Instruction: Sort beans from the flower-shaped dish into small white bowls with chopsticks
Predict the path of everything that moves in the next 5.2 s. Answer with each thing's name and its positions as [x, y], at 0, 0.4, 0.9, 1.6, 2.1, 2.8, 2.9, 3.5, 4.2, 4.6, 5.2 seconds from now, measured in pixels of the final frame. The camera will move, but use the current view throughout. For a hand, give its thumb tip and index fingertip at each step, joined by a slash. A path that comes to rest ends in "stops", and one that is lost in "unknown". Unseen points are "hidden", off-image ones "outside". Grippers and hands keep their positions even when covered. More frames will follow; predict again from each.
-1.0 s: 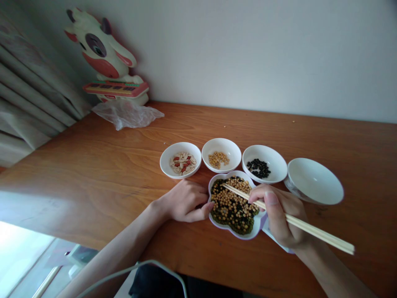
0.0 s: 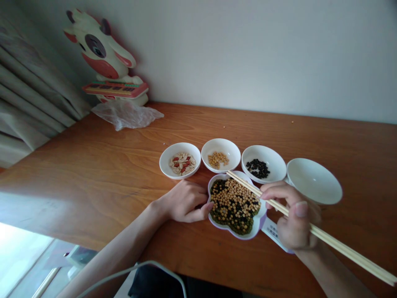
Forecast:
pair of wooden chopsticks: [298, 220] [294, 216] [296, 217] [300, 212] [303, 201] [302, 199] [299, 200] [284, 203] [302, 181] [302, 183] [294, 187]
right hand: [296, 205]/[262, 202] [285, 198]/[258, 203] [277, 196]/[257, 203] [305, 202]/[266, 194] [319, 187]/[270, 188] [303, 178]/[268, 194] [297, 180]/[265, 195] [272, 185]/[253, 201] [286, 163]/[263, 187] [288, 170]/[270, 191] [280, 174]/[265, 194]

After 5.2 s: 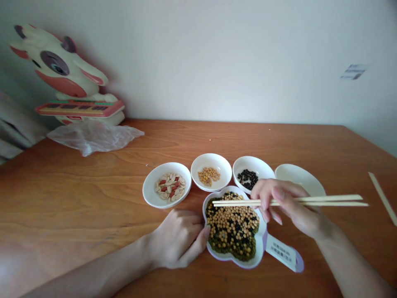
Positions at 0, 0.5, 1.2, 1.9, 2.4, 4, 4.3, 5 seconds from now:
pair of wooden chopsticks: [289, 201] [284, 208] [277, 223] [274, 226] [274, 224] [285, 228] [289, 230] [298, 234]
right hand: [274, 189]/[263, 211] [268, 186]/[250, 214] [260, 199]/[244, 222] [266, 209]/[242, 225] [262, 206]/[241, 225] [326, 254]/[270, 234] unknown

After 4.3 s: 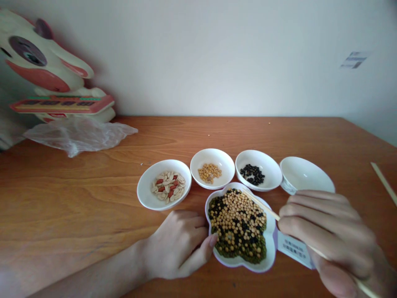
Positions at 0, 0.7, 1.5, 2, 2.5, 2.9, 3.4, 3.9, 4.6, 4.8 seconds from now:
pair of wooden chopsticks: [313, 230] [324, 234] [311, 235] [303, 236] [305, 237] [315, 243] [320, 202] [319, 198] [323, 219] [319, 225]

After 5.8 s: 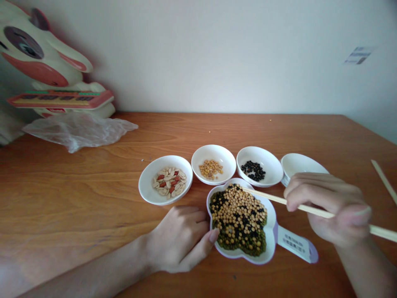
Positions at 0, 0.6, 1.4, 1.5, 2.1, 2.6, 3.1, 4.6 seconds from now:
pair of wooden chopsticks: [323, 214] [320, 194] [318, 192] [318, 193] [317, 195] [317, 195] [322, 197] [312, 200]
left hand: [215, 233]/[203, 245] [222, 248]/[203, 246] [223, 254]/[204, 246] stops
right hand: [379, 221]/[298, 217] [331, 167]/[286, 203] [317, 167]/[282, 200] [320, 168]/[283, 201] [328, 171]/[283, 202] [324, 172]/[282, 202] [388, 176]/[297, 201] [325, 178]/[276, 206]

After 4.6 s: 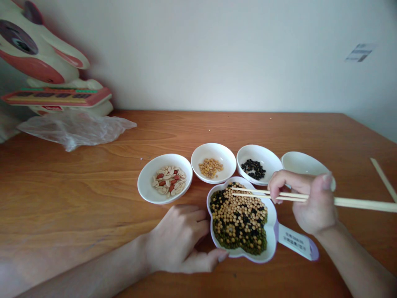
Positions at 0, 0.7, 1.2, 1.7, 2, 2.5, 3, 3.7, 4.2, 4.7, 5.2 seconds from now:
pair of wooden chopsticks: [314, 199] [315, 198] [317, 194] [318, 195] [322, 199] [321, 202] [316, 221] [315, 222] [315, 218] [313, 213] [315, 211]
right hand: [328, 176]/[278, 204] [334, 172]/[280, 202] [326, 167]/[278, 199] [333, 169]/[281, 200] [378, 176]/[291, 203] [367, 186]/[282, 199] [324, 214]/[269, 208] [338, 222]/[275, 221] [331, 211]/[274, 218] [318, 195]/[263, 213] [348, 206]/[276, 215]

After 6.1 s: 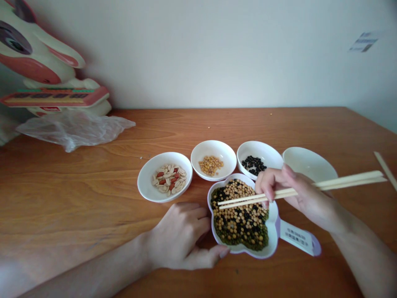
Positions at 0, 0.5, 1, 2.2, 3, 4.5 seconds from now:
pair of wooden chopsticks: [300, 190] [294, 195] [284, 194] [303, 201] [311, 190] [297, 194]
right hand: [288, 170]/[268, 203] [288, 170]/[258, 209] [274, 168]/[253, 207] [300, 173]/[266, 218] [310, 163]/[273, 202] [315, 171]/[271, 206]

